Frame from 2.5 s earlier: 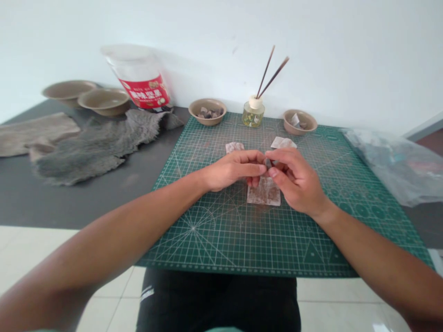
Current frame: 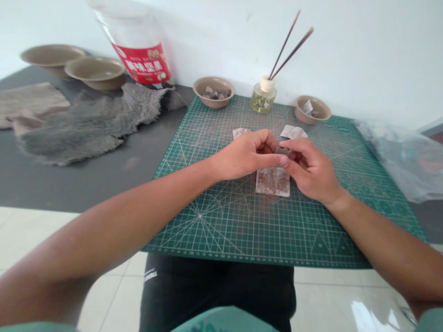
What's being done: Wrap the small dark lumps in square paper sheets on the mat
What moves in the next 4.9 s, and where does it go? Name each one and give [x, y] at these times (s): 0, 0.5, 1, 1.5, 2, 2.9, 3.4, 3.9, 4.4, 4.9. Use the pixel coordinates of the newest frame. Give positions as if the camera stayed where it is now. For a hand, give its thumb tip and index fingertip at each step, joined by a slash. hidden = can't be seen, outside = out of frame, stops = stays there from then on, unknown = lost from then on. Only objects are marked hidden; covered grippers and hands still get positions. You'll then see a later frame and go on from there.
small dark lump: [282, 152] [286, 154] [299, 147] [305, 147] [302, 138] [310, 143] [310, 143] [310, 143] [310, 143] hidden
large brown-stained square paper sheet: [273, 182] [273, 182] [273, 182] [272, 181] [272, 181] [245, 196] [270, 182] [271, 182] [273, 181] [276, 179]
left hand: [289, 162]/[275, 157] [292, 149]/[277, 162] [290, 147]/[290, 159] [280, 176]/[270, 171] [264, 192]/[265, 171] [229, 198]/[248, 180] [261, 182]/[268, 164] [312, 175]/[325, 135] [290, 132]/[302, 115] [285, 122]/[295, 83]
right hand: [280, 164]/[278, 147] [281, 164]/[280, 150] [301, 158]/[296, 143] [302, 153]/[304, 142] [298, 145]/[297, 140] [261, 167]/[261, 145] [311, 124]/[274, 123] [316, 134]/[279, 105] [268, 180]/[284, 114] [290, 152]/[265, 117]

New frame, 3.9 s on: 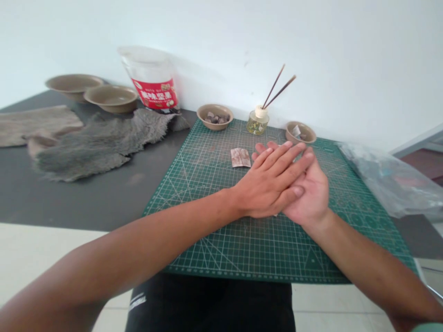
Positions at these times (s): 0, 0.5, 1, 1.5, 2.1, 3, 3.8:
small dark lump: [297, 165] [297, 165] hidden hidden [297, 165] [264, 187] [263, 193]
large brown-stained square paper sheet: [265, 197] [266, 197] [268, 196] [268, 196] [267, 199] [266, 186] [264, 189]
left hand: [300, 191]/[309, 158] [280, 155]/[290, 141] [275, 147]/[283, 117] [303, 188]/[317, 155] [254, 202]/[263, 188] [260, 193]/[258, 181] [254, 197]/[254, 184]
right hand: [300, 158]/[270, 134] [262, 197]/[273, 144] [278, 175]/[258, 146] [338, 124]/[273, 120] [299, 169]/[301, 169] [265, 194]/[262, 186] [266, 195]/[265, 199]

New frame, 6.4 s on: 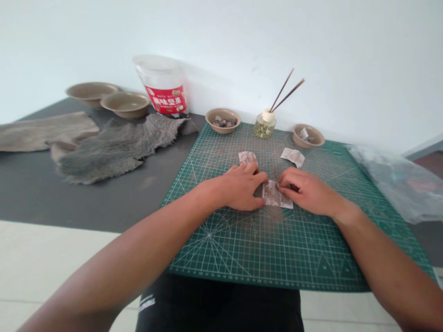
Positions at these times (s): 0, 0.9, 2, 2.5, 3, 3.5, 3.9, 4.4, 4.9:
small dark lump: [278, 185] [268, 191] [272, 183] [270, 196] [278, 189] [274, 183] [278, 187] [270, 188] [279, 196]
right hand: [282, 189]/[285, 192] [276, 194]/[276, 198] [277, 191]/[276, 194] [276, 194]/[276, 199] [278, 194]/[281, 198] [280, 189]/[280, 193] [278, 194]/[280, 197] [277, 192]/[278, 196] [279, 198]/[281, 202]

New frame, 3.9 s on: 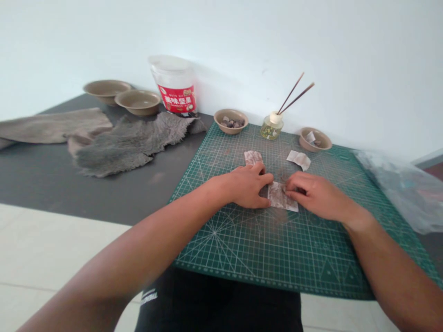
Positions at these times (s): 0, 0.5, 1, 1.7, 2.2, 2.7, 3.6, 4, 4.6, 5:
small dark lump: [284, 189] [276, 189] [285, 198] [285, 198] [278, 187] [287, 195] [282, 184] [286, 186] [275, 186] [285, 185]

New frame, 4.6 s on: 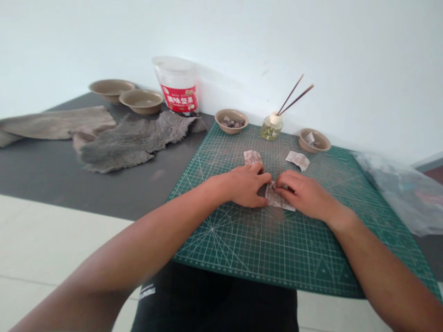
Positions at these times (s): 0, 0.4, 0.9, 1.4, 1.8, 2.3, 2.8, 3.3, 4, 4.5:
small dark lump: [274, 186] [283, 185] [276, 202] [287, 190] [287, 197] [282, 191] [287, 196] [277, 188] [283, 189] [281, 203]
right hand: [282, 194]/[282, 197] [285, 194]/[287, 197] [285, 203]/[285, 207] [285, 197]/[288, 201] [286, 200]/[288, 204] [288, 195]/[288, 198] [287, 198]/[289, 202] [284, 192]/[283, 194] [287, 196]/[287, 198] [284, 202]/[284, 204]

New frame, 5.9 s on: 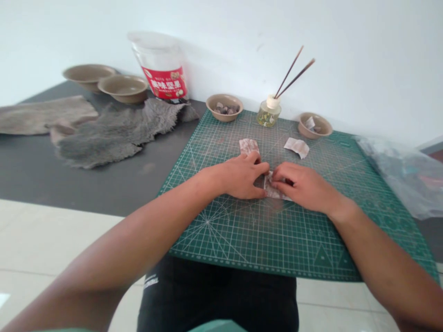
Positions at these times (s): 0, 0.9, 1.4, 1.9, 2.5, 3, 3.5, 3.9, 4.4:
small dark lump: [271, 181] [279, 191] [281, 172] [273, 188] [280, 190] [281, 171] [294, 164] [299, 164] [304, 167]
left hand: [267, 195]/[265, 175] [266, 195]/[265, 175] [266, 195]/[264, 175] [266, 196]/[265, 176] [267, 196]/[264, 176] [267, 194]/[265, 175] [269, 178]/[274, 161] [296, 166]/[296, 159] [308, 178]/[308, 162]
right hand: [279, 184]/[280, 187] [281, 190]/[283, 193] [285, 180]/[286, 184] [280, 186]/[281, 190] [282, 188]/[283, 190] [283, 179]/[286, 183] [301, 165]/[292, 151] [310, 161]/[299, 157] [311, 166]/[305, 153]

